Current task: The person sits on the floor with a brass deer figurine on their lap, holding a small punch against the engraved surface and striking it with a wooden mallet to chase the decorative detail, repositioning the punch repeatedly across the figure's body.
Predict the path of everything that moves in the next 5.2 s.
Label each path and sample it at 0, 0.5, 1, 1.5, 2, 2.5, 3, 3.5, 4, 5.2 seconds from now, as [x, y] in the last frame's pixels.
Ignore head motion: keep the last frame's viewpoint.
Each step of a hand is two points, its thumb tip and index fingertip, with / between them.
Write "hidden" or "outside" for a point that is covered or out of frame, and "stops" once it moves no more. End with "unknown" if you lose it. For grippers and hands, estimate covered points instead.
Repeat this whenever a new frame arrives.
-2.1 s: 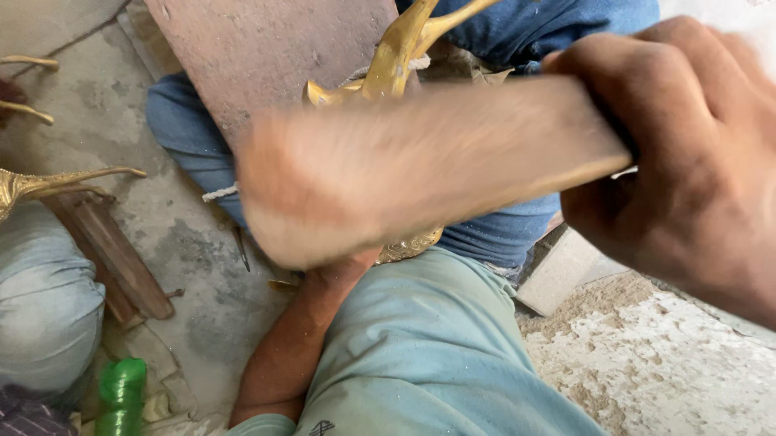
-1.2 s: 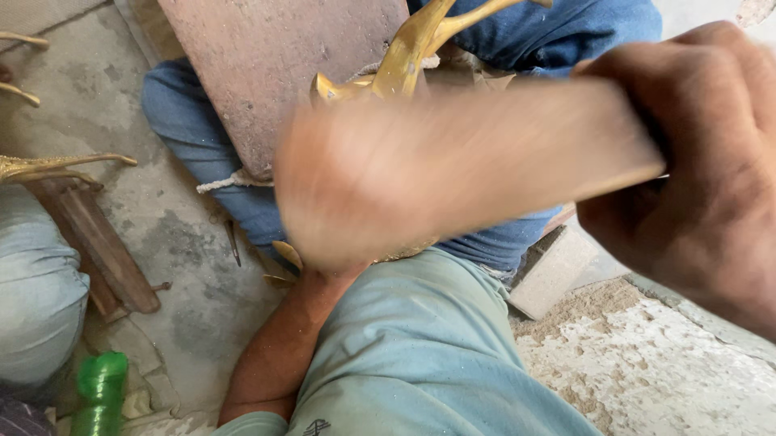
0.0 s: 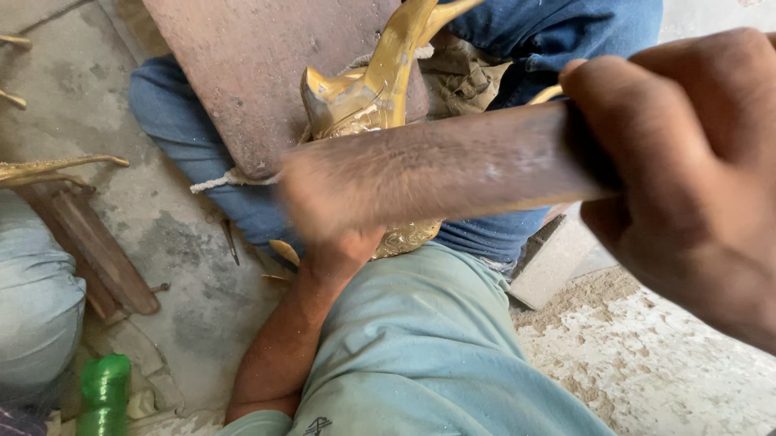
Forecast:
wooden mallet: [485, 163] [505, 156] [532, 148] [696, 103] [629, 176] [500, 256] [471, 274] [499, 190] [538, 166] [631, 92]
small chasing punch: hidden hidden hidden [251, 182] [370, 194] [363, 203] [371, 197] hidden hidden [257, 159]
left hand: [379, 183]/[369, 161] [384, 185]/[371, 160] [392, 179]/[383, 157] [296, 170]/[252, 160] [403, 175]/[380, 167] [389, 176]/[372, 170] [405, 175]/[392, 174] [379, 188]/[364, 168] [373, 174]/[340, 128] [279, 161]/[265, 147]
right hand: [593, 164]/[568, 78] [616, 168]/[622, 83] [662, 169]/[645, 87] [622, 175]/[671, 145] [616, 188]/[675, 137] [573, 163]/[567, 129] [573, 179]/[582, 140] [588, 174]/[587, 123] [596, 190]/[620, 118] [560, 148]/[594, 121]

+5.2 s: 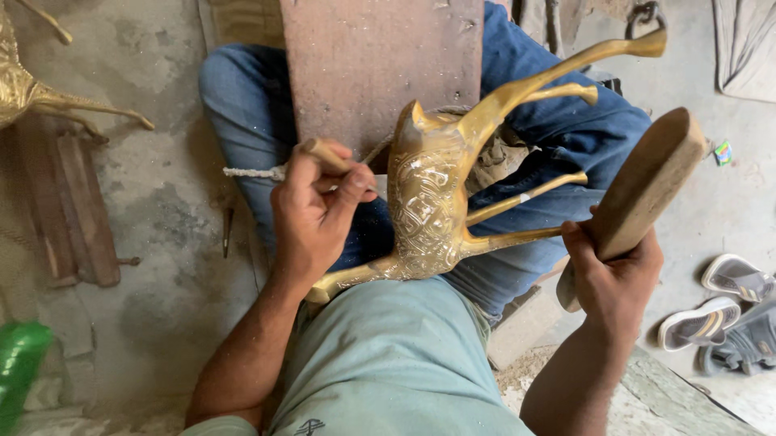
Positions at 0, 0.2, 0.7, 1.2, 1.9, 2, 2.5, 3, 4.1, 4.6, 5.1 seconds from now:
wooden mallet: [633, 200] [632, 201] [674, 244] [582, 235] [567, 188] [551, 172] [449, 226] [428, 226] [610, 250] [614, 253] [656, 242]
small chasing punch: [339, 163] [358, 153] [502, 191] [513, 210] hidden hidden hidden hidden [510, 222] [516, 207] [485, 168]
left hand: [360, 170]/[347, 156] [382, 166]/[364, 140] [477, 195]/[499, 172] [474, 195]/[495, 189] [446, 195]/[449, 170] [435, 194]/[436, 171] [425, 190]/[402, 184] [424, 194]/[402, 188] [476, 206]/[497, 203] [472, 203]/[491, 189] [463, 189]/[482, 158]
right hand: [571, 227]/[599, 214] [569, 228]/[598, 215] [592, 261]/[646, 229] [576, 255]/[622, 238] [652, 236]/[647, 183] [649, 232]/[638, 169] [536, 201]/[486, 155] [531, 246]/[481, 207] [507, 268]/[558, 258] [507, 256]/[557, 245] [597, 256]/[646, 240]

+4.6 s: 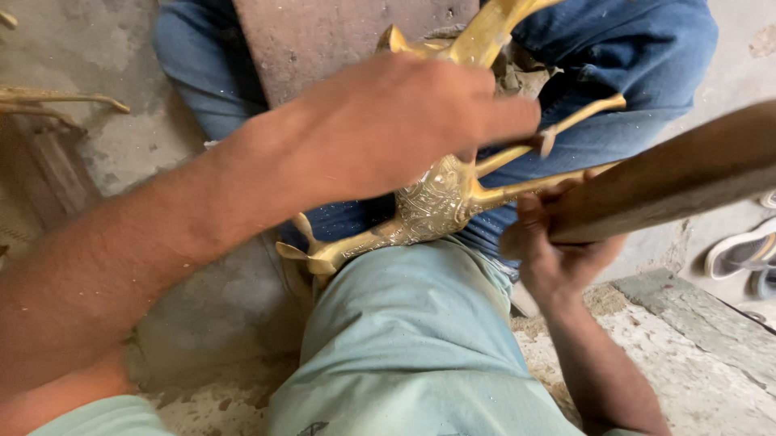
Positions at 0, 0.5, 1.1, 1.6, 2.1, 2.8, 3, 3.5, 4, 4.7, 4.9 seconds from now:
wooden mallet: [661, 182] [720, 163] [568, 128] [647, 85] [509, 140] [756, 150] [741, 173] [753, 140] [775, 155] [547, 51] [475, 55]
small chasing punch: [531, 142] [486, 96] [414, 104] [361, 110] [409, 110] [485, 109] [500, 135] [484, 105] [483, 105] hidden hidden
left hand: [475, 144]/[497, 123] [461, 128]/[480, 83] [412, 128]/[402, 93] [392, 120]/[366, 101] [412, 151]/[390, 118] [446, 117]/[468, 96] [456, 129]/[477, 114] [453, 117]/[464, 83] [447, 118]/[458, 88] [397, 122]/[379, 95] [390, 130]/[375, 113]
right hand: [527, 200]/[587, 181] [639, 188]/[706, 162] [679, 157]/[679, 60] [697, 143]/[757, 15] [627, 141]/[604, 18] [690, 157]/[725, 126] [670, 184]/[688, 158] [717, 178]/[768, 145] [729, 176]/[720, 161] [676, 129]/[695, 83] [647, 125]/[662, 67]

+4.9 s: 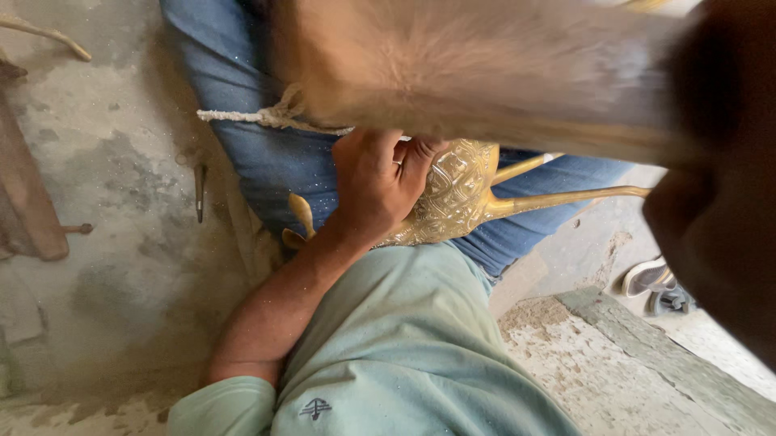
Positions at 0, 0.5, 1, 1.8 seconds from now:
wooden mallet: [533, 79] [560, 150] [648, 161] [668, 164]
left hand: [439, 133]/[429, 114] [435, 141]/[437, 111] [474, 148]/[496, 132] [489, 145]/[507, 136]
right hand: [674, 164]/[702, 120] [665, 153]/[677, 73] [715, 184]/[737, 126] [710, 212]/[714, 183]

